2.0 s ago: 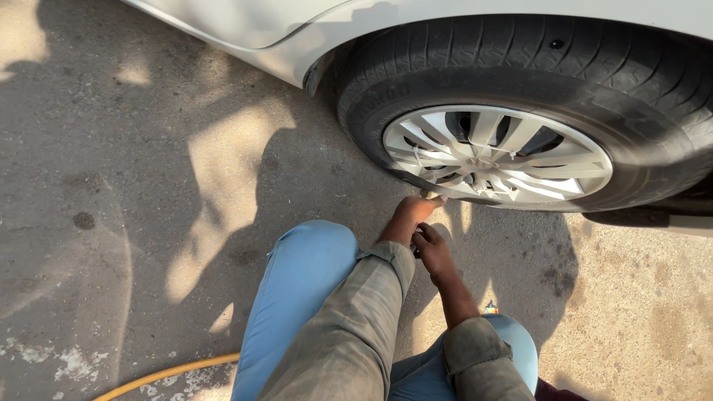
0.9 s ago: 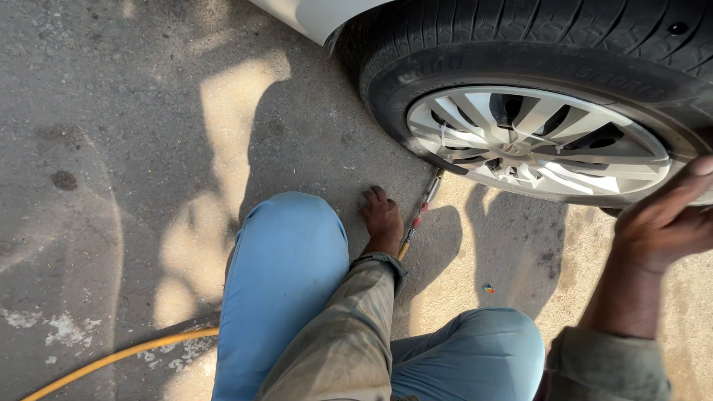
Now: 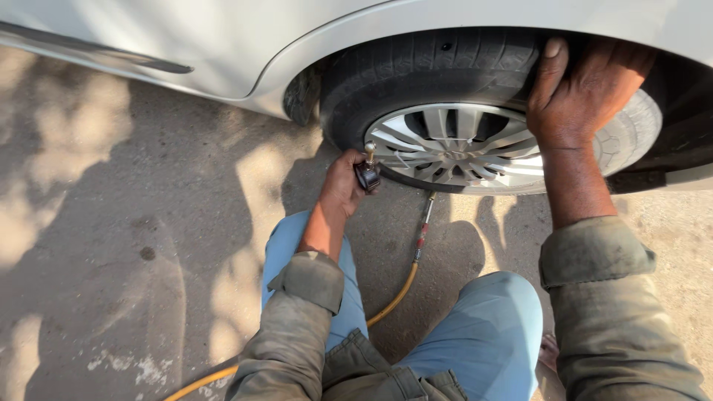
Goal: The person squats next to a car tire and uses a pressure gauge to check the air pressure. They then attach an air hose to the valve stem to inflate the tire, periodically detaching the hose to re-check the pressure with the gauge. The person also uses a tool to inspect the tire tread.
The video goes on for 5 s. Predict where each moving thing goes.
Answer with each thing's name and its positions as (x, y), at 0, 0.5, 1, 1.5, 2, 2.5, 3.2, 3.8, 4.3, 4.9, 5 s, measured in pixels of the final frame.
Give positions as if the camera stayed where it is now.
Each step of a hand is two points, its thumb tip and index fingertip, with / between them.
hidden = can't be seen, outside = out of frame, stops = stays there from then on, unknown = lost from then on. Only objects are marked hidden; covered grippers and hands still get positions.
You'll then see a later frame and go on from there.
dial tire pressure gauge with brass stem: (368, 173) (380, 182) (377, 186) (408, 120) (400, 87) (403, 78) (397, 112) (392, 98) (390, 86) (398, 72) (420, 69)
left hand: (363, 155)/(374, 161) (370, 169)/(388, 167) (378, 171)/(382, 166) (430, 106)/(421, 78) (431, 82)/(413, 55) (433, 76)/(414, 49) (428, 88)/(393, 51) (428, 81)/(383, 44) (433, 81)/(383, 44) (435, 69)/(385, 31) (435, 67)/(384, 31)

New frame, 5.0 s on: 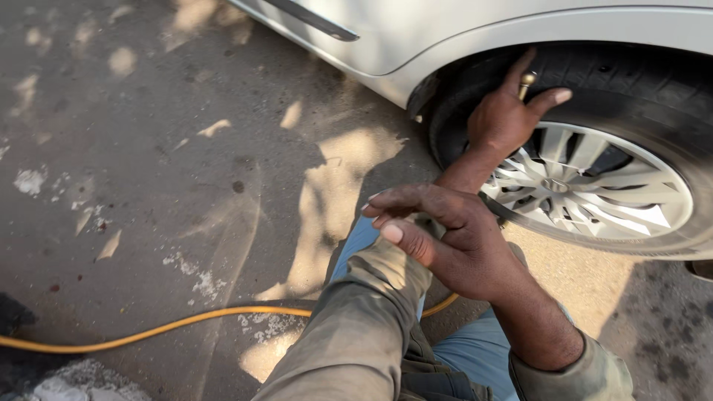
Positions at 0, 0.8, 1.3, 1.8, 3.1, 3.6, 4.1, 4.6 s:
dial tire pressure gauge with brass stem: (525, 88) (499, 98) (493, 94) (498, 94) (496, 107) (494, 104) (491, 104) (492, 111)
thin metal tread pick tool: hidden (447, 172) (588, 81) (594, 82) stops
left hand: (542, 88)/(500, 46) (543, 105)/(504, 62) (536, 99)/(500, 59) (539, 100)/(505, 59) (543, 117)/(489, 66) (540, 118)/(486, 69) (532, 119)/(492, 64) (531, 125)/(493, 70)
right hand: (386, 231)/(376, 203) (475, 208)/(462, 184) (612, 88)/(613, 87) (622, 92)/(620, 85) (612, 107)/(605, 87) (623, 103)/(620, 91) (618, 97)/(616, 85) (618, 98)/(614, 89)

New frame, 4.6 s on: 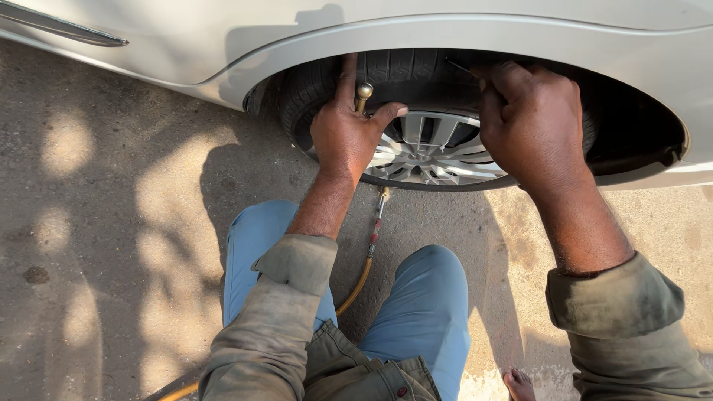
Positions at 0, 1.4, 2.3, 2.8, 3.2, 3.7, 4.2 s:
dial tire pressure gauge with brass stem: (362, 101) (361, 98) (355, 93) stops
thin metal tread pick tool: (462, 68) (462, 65) (462, 72) (498, 49) (487, 51) (472, 54) (458, 57)
left hand: (406, 110)/(350, 52) (406, 106)/(350, 50) (399, 101)/(345, 46) stops
right hand: (487, 83)/(481, 72) (484, 84)/(476, 71) (488, 76)/(481, 71) (513, 65)/(506, 59) (527, 58)/(530, 50) (522, 56)/(520, 44) (489, 69)/(482, 61)

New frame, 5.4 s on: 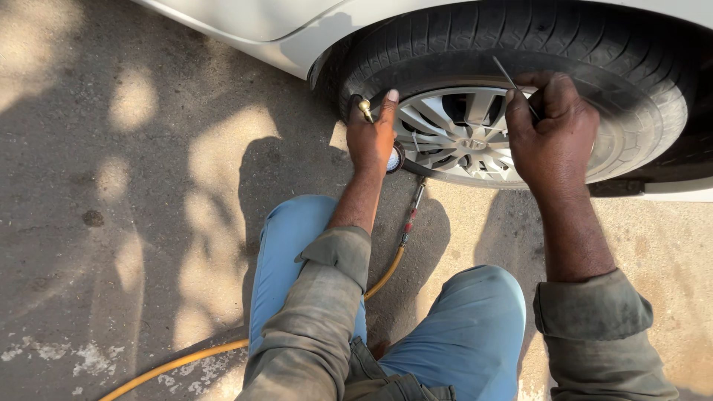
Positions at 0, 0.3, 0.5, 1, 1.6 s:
dial tire pressure gauge with brass stem: (381, 136) (391, 117) (388, 120) (397, 121) (399, 119)
thin metal tread pick tool: (514, 85) (447, 74) (425, 77) (437, 77) (450, 73)
left hand: (397, 95)/(363, 104) (419, 102)/(366, 102) (418, 103)/(364, 107) (422, 109)/(365, 109) (423, 106)/(362, 105)
right hand: (515, 92)/(522, 91) (451, 88)/(453, 76) (430, 91)/(430, 79) (445, 93)/(441, 89) (464, 98)/(455, 92)

